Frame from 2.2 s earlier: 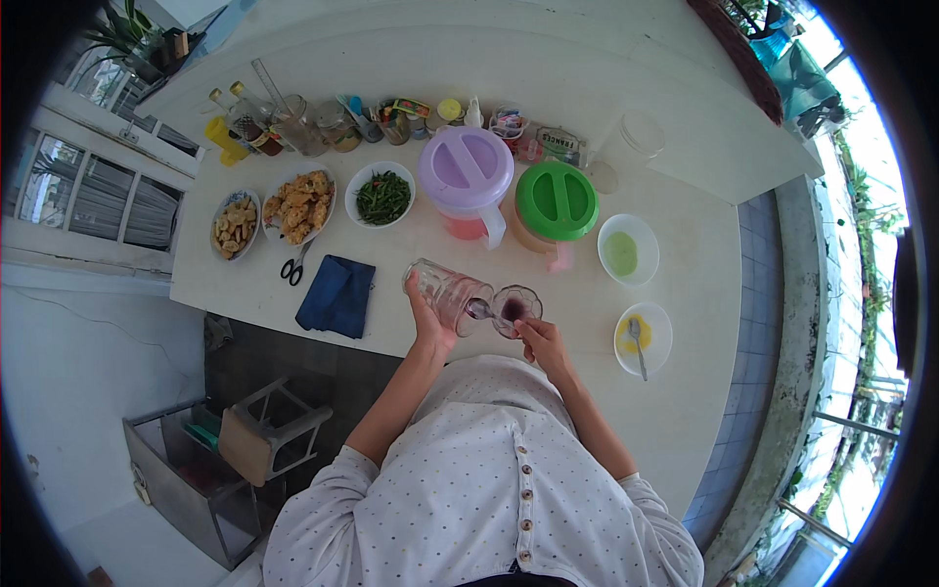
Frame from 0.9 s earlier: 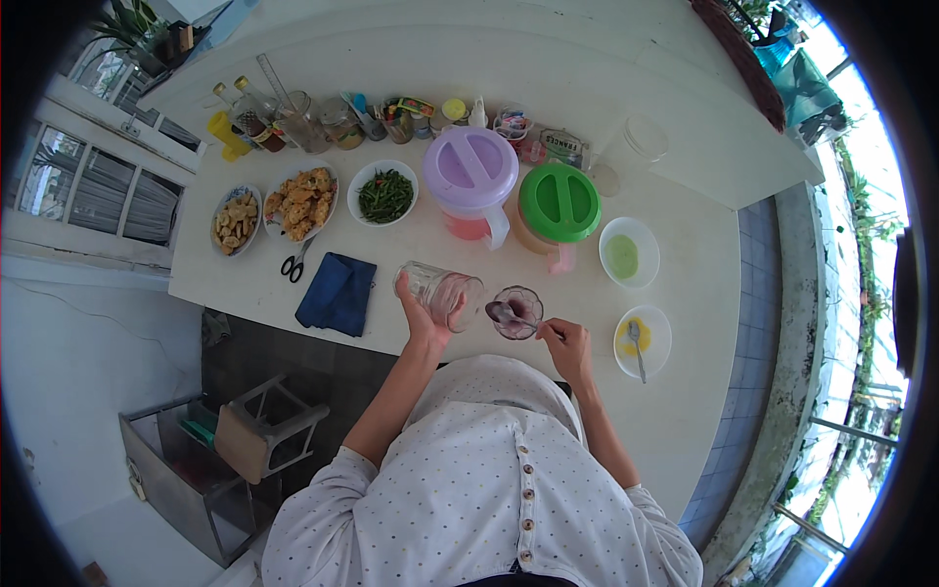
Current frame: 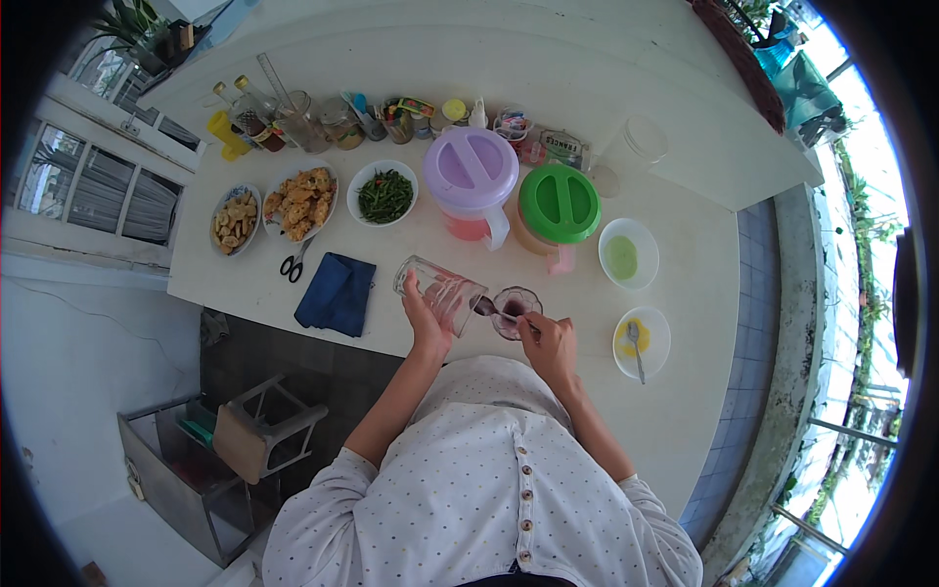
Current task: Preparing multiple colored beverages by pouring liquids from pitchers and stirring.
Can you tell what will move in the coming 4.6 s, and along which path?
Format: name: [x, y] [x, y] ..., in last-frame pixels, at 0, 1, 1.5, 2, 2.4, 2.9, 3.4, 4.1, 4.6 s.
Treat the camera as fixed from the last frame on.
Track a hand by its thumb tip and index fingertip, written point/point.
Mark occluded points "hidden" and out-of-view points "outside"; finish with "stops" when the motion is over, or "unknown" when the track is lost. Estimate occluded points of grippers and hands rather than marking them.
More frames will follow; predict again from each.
clear drinking glass: [442, 293] [441, 299] [447, 304] [439, 304] [449, 298] [453, 307] [442, 327] [472, 331] [431, 325]
small scalloped glass bowl: [515, 311] [515, 311] [515, 311] [515, 311] [515, 311] [515, 311] [524, 305] [543, 304] [543, 304]
small metal spoon: [506, 316] [492, 310] [490, 304] [539, 309] [537, 322] [567, 312] stops
white bowl of green liquid: [628, 254] [628, 254] [628, 254] [628, 254] [628, 254] [628, 254] [628, 254] [628, 254] [647, 263]
left hand: [409, 272]/[423, 276] [408, 277]/[437, 280] [408, 280]/[449, 291] [410, 292]/[439, 287] [430, 289]/[452, 284] [429, 298]/[458, 296] [431, 316]/[451, 315] [460, 320]/[479, 321] [419, 318]/[437, 314]
right hand: [520, 323]/[522, 325] [510, 311]/[508, 308] [511, 308]/[508, 302] [555, 313]/[553, 308] [553, 323]/[560, 309] [558, 326]/[528, 324] [569, 317]/[530, 302] [615, 296]/[603, 292] [639, 295]/[633, 289]

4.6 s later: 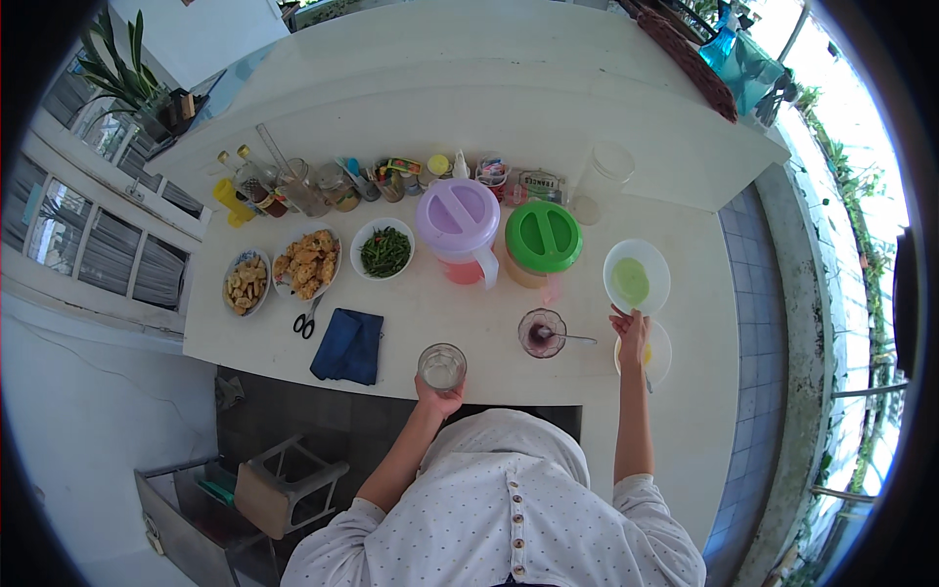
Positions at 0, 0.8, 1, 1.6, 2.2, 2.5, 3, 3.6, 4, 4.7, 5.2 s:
clear drinking glass: [442, 367] [397, 362] [399, 354] [404, 330] [404, 338] [408, 342] [423, 361] [424, 337] [441, 322] [447, 323] [452, 324]
white bowl of green liquid: [635, 277] [476, 356] stops
large metal spoon: [647, 377] [647, 377] [647, 377] [641, 366] [650, 352] [524, 352] [506, 351] [506, 362] [494, 363] stops
left hand: [430, 361]/[446, 357] [385, 353]/[403, 347] [390, 347]/[408, 340] [394, 323]/[413, 318] [396, 330]/[414, 325] [394, 335]/[413, 330] [396, 358]/[420, 349] [392, 310]/[427, 326] [420, 298]/[437, 309] [424, 300]/[440, 310] [428, 300]/[441, 311]
right hand: [634, 310]/[629, 306] [505, 371]/[501, 355] [514, 370]/[508, 364] [644, 377]/[648, 375] [653, 371]/[648, 369] [548, 363]/[549, 365] [520, 362]/[523, 366] [520, 374]/[519, 379] [514, 380]/[512, 387] [508, 378]/[506, 382] [508, 379]/[507, 381]

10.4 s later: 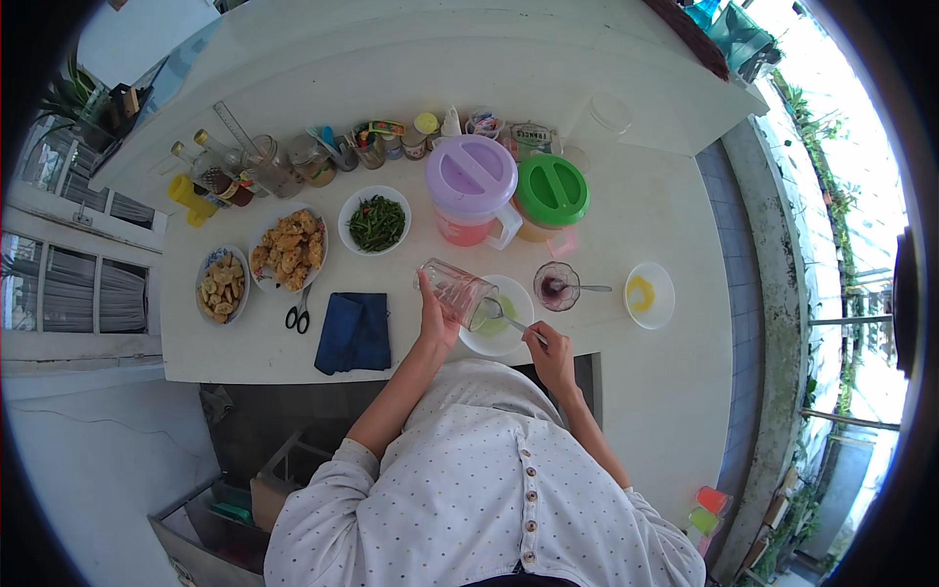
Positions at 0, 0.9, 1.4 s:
left hand: [418, 272]/[458, 272] [410, 274]/[434, 273] [407, 275]/[432, 279]

